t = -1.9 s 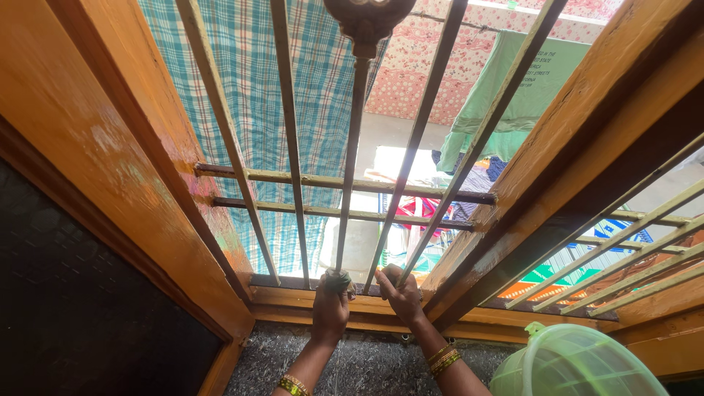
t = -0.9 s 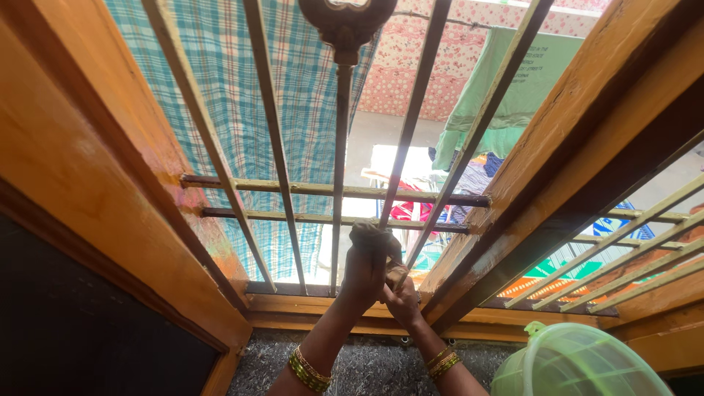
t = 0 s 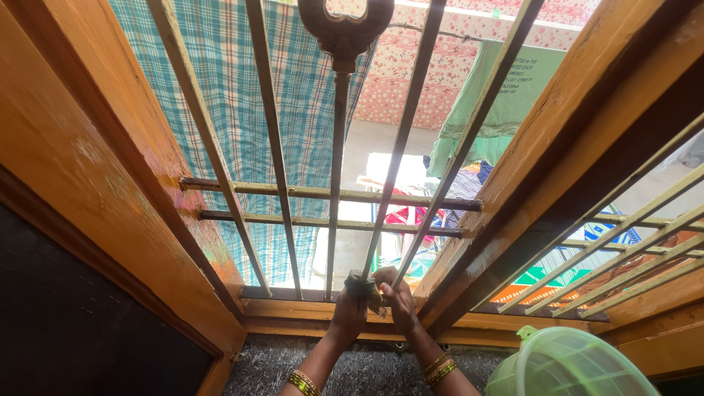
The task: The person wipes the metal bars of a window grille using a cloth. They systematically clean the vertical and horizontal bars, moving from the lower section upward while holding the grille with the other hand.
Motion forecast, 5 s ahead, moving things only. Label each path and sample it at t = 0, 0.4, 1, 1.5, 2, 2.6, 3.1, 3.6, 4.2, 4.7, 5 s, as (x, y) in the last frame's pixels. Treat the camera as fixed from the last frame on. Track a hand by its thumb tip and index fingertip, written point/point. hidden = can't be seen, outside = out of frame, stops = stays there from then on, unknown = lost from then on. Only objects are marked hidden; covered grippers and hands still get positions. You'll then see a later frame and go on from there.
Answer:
crumpled grey-brown cleaning cloth: (360, 287) (359, 288) (369, 250) (361, 296) (382, 281) (413, 247) (399, 280) (392, 291) (416, 245) (398, 277) (390, 298)
left hand: (367, 289)/(371, 291) (364, 290)/(368, 286) (377, 250)/(383, 260) (367, 296)/(372, 298) (399, 292)/(396, 282) (426, 252)/(432, 251) (408, 280)/(412, 277) (399, 295)/(401, 289) (419, 255)/(428, 257) (405, 281)/(413, 277) (393, 300)/(396, 298)
right hand: (384, 286)/(375, 280) (389, 284)/(374, 278) (402, 278)/(380, 262) (417, 270)/(381, 270) (415, 273)/(386, 268) (394, 281)/(377, 268) (410, 274)/(385, 265) (420, 270)/(385, 265) (414, 276)/(397, 266) (418, 275)/(393, 266) (418, 273)/(387, 265)

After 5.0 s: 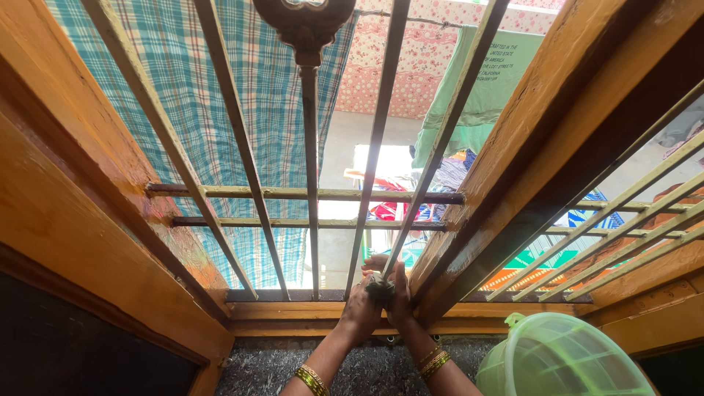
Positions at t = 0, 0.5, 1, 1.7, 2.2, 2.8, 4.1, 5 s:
crumpled grey-brown cleaning cloth: (380, 290) (375, 294) (368, 299) (381, 307) (377, 303) (372, 295) (419, 228) (424, 224)
left hand: (382, 292)/(385, 290) (372, 298)/(373, 288) (372, 312)/(356, 292) (372, 313)/(361, 283) (351, 299)/(344, 299) (287, 267)/(281, 262) (267, 246)/(231, 231) (251, 242)/(249, 253)
right hand: (406, 265)/(374, 258) (395, 270)/(371, 262) (386, 305)/(395, 277) (403, 299)/(388, 289) (391, 312)/(397, 302) (423, 311)/(432, 299) (378, 251)/(419, 217) (401, 239)/(418, 215)

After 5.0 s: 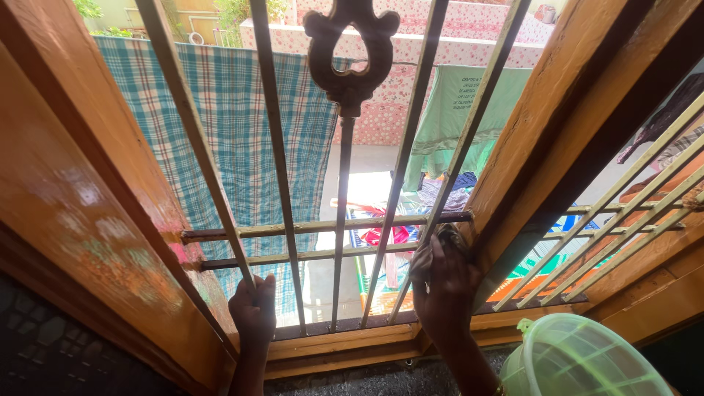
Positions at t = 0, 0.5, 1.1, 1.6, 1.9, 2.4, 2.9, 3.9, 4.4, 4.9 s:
crumpled grey-brown cleaning cloth: (440, 246) (442, 252) (410, 248) (417, 244) (420, 245) (400, 252) (379, 242) (382, 250) (374, 265) (370, 249)
right hand: (419, 262)/(434, 239) (429, 270)/(432, 245) (380, 274)/(388, 244) (396, 263)/(396, 240) (394, 263)/(399, 255) (379, 281)/(386, 261) (342, 276)/(363, 235) (370, 272)/(372, 258) (355, 289)/(360, 264) (347, 276)/(353, 257)

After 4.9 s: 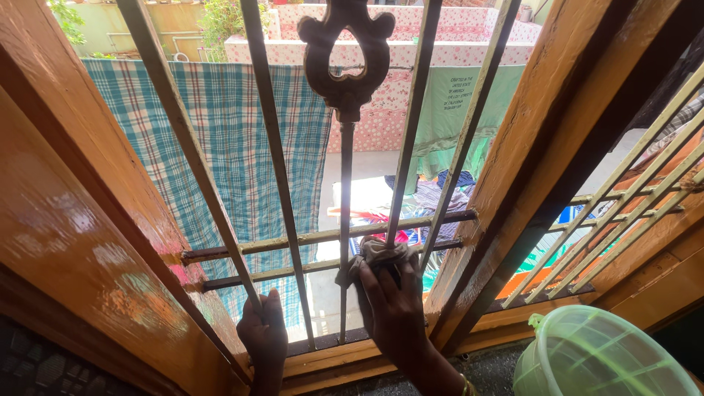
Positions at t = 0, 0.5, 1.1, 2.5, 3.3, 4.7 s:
crumpled grey-brown cleaning cloth: (378, 256) (373, 280) (333, 258) (338, 259) (337, 279) (277, 277)
right hand: (357, 285)/(362, 265) (361, 291)/(366, 278) (325, 279)/(308, 259) (322, 295)/(315, 277) (335, 301)/(322, 291) (266, 304)/(264, 273)

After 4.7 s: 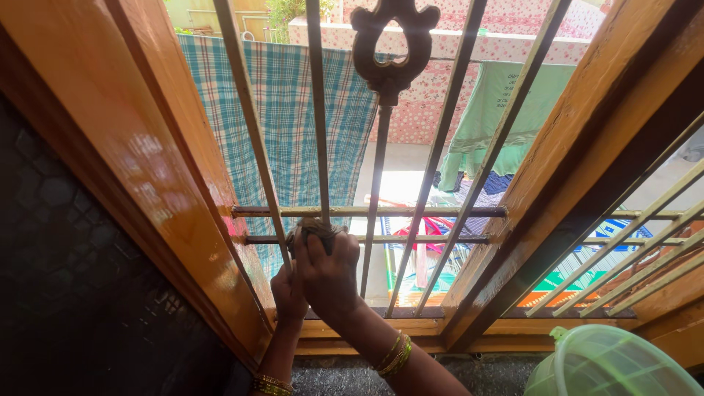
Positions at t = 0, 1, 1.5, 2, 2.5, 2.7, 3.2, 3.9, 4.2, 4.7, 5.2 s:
crumpled grey-brown cleaning cloth: (313, 234) (314, 233) (309, 229) (287, 218) (287, 234) (285, 231) (274, 251) (263, 235) (254, 223) (260, 187) (284, 206)
left hand: (298, 265)/(305, 273) (301, 265)/(309, 263) (302, 267)/(309, 274) (316, 267)/(310, 257) (319, 271)/(305, 252) (319, 267)/(309, 255) (277, 262)/(289, 244) (299, 254)/(286, 245) (304, 244)/(282, 240) (320, 258)/(299, 238) (307, 265)/(308, 260)
right hand: (301, 257)/(302, 229) (309, 246)/(302, 235) (312, 250)/(308, 235) (284, 266)/(267, 220) (276, 269)/(267, 235) (279, 271)/(271, 233) (262, 275)/(257, 259) (267, 263)/(255, 256) (257, 263)/(238, 240) (255, 218)/(248, 191) (282, 238)/(272, 217)

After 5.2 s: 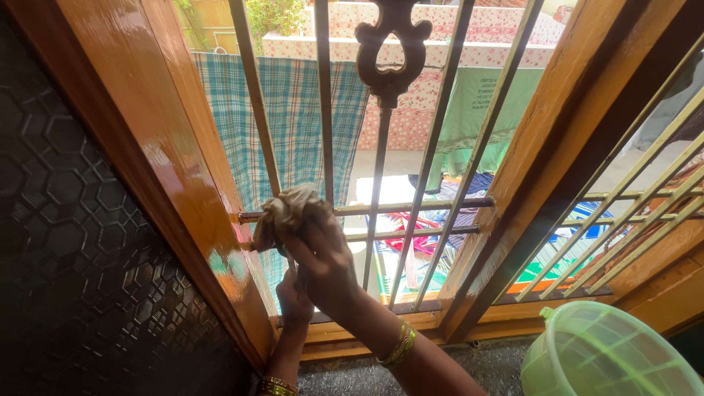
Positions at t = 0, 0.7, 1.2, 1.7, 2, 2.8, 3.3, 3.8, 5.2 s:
crumpled grey-brown cleaning cloth: (290, 215) (285, 214) (328, 215) (316, 207) (323, 220) (333, 205) (354, 224) (372, 208) (392, 223)
left hand: (309, 271)/(310, 267) (312, 272)/(311, 266) (305, 269)/(312, 279) (303, 270)/(310, 275) (304, 266)/(310, 278) (303, 266)/(311, 281) stops
right hand: (290, 245)/(280, 226) (281, 246)/(272, 226) (306, 249)/(311, 230) (289, 238)/(298, 220) (313, 250)/(307, 231) (314, 234)/(318, 209) (341, 251)/(337, 239) (345, 234)/(355, 206) (366, 253)/(376, 227)

